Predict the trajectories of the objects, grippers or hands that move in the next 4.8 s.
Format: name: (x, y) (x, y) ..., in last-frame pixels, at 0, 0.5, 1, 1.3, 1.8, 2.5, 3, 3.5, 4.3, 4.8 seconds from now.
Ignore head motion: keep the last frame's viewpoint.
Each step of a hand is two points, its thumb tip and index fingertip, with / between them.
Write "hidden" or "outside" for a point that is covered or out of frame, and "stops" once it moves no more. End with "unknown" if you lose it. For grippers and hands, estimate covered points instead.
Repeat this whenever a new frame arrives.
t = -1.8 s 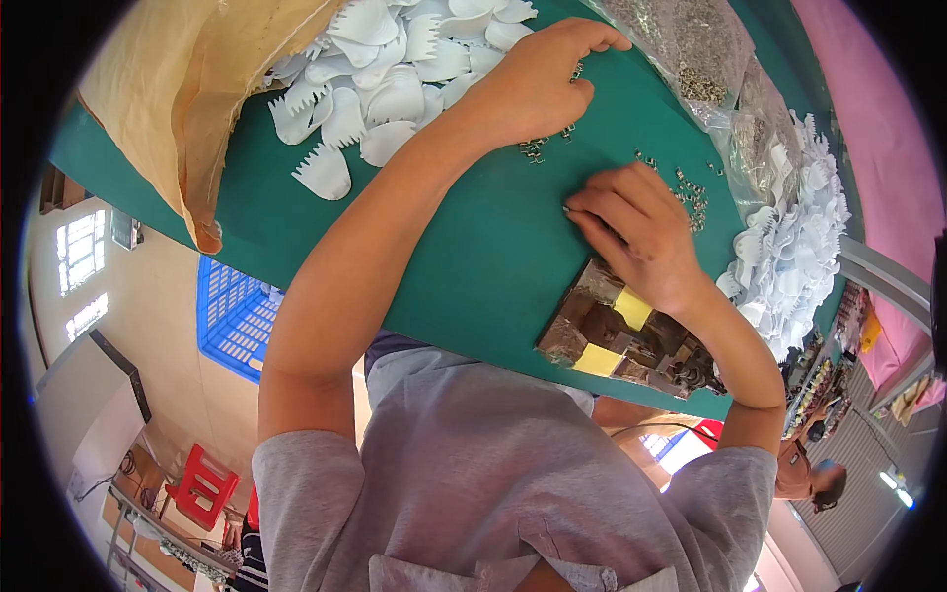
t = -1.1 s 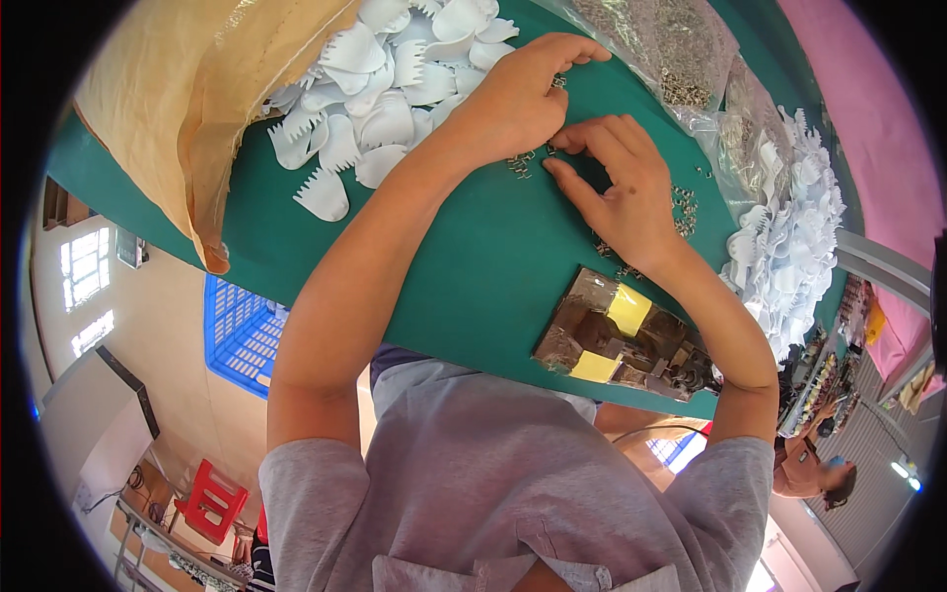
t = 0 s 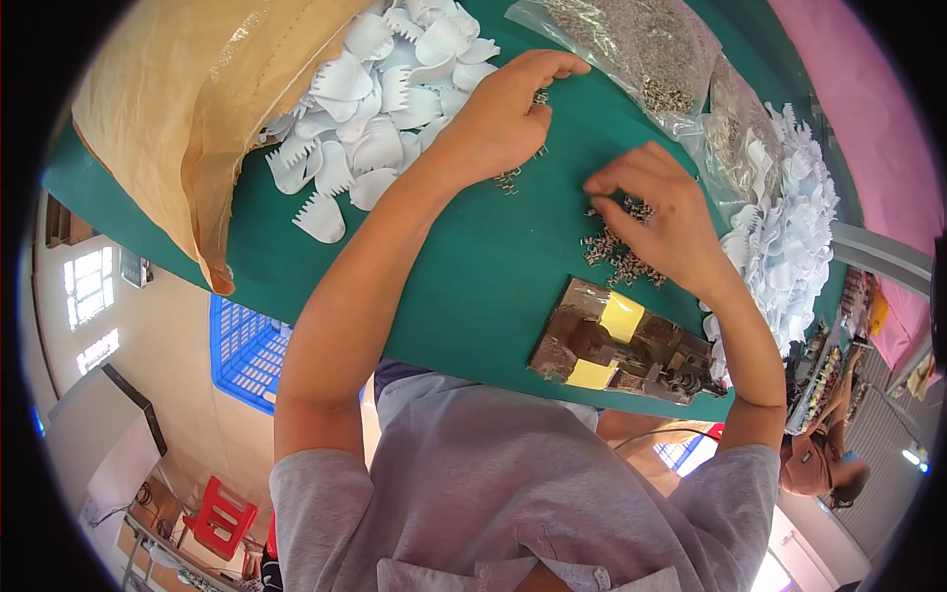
right hand: (604, 208)/(599, 189) (548, 162)/(556, 152) (585, 187)/(587, 177) (563, 173)/(566, 159) (573, 170)/(575, 148) (555, 148)/(556, 132) (548, 156)/(546, 141) (556, 169)/(552, 151) (598, 143)/(581, 141) (594, 140)/(579, 141)

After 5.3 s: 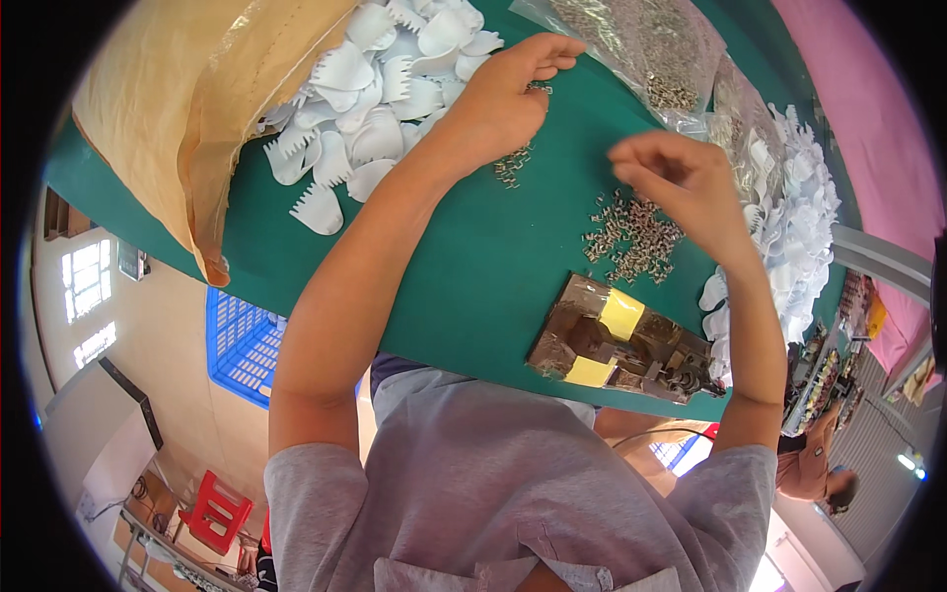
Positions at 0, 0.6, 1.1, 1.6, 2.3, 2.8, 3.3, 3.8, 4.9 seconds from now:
small metal spring: hidden (524, 154) (562, 170) hidden hidden hidden hidden hidden hidden
right hand: (620, 173)/(616, 162) (537, 166)/(540, 155) (573, 188)/(582, 176) (606, 153)/(599, 134) (539, 157)/(534, 133) (541, 162)/(540, 148) (543, 172)/(544, 153) (605, 204)/(610, 188) (535, 175)/(535, 154)

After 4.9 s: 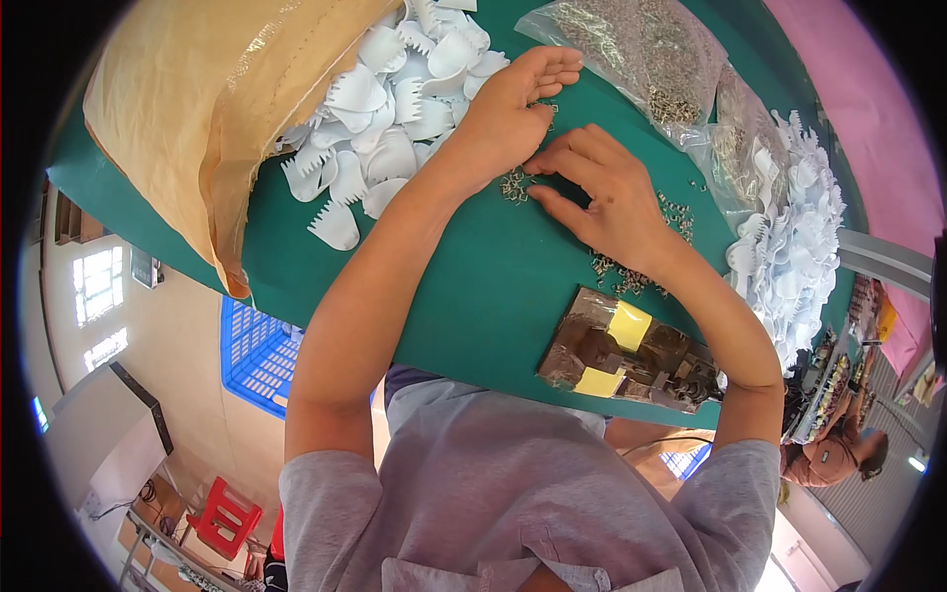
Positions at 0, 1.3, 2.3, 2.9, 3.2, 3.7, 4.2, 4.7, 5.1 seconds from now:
right hand: (542, 191)/(541, 171) (558, 219)/(559, 206) (533, 220)/(538, 207) (578, 229)/(572, 212) (521, 213)/(506, 186) (523, 212)/(509, 188) (514, 223)/(507, 202) (610, 254)/(610, 231) (687, 223)/(693, 203)

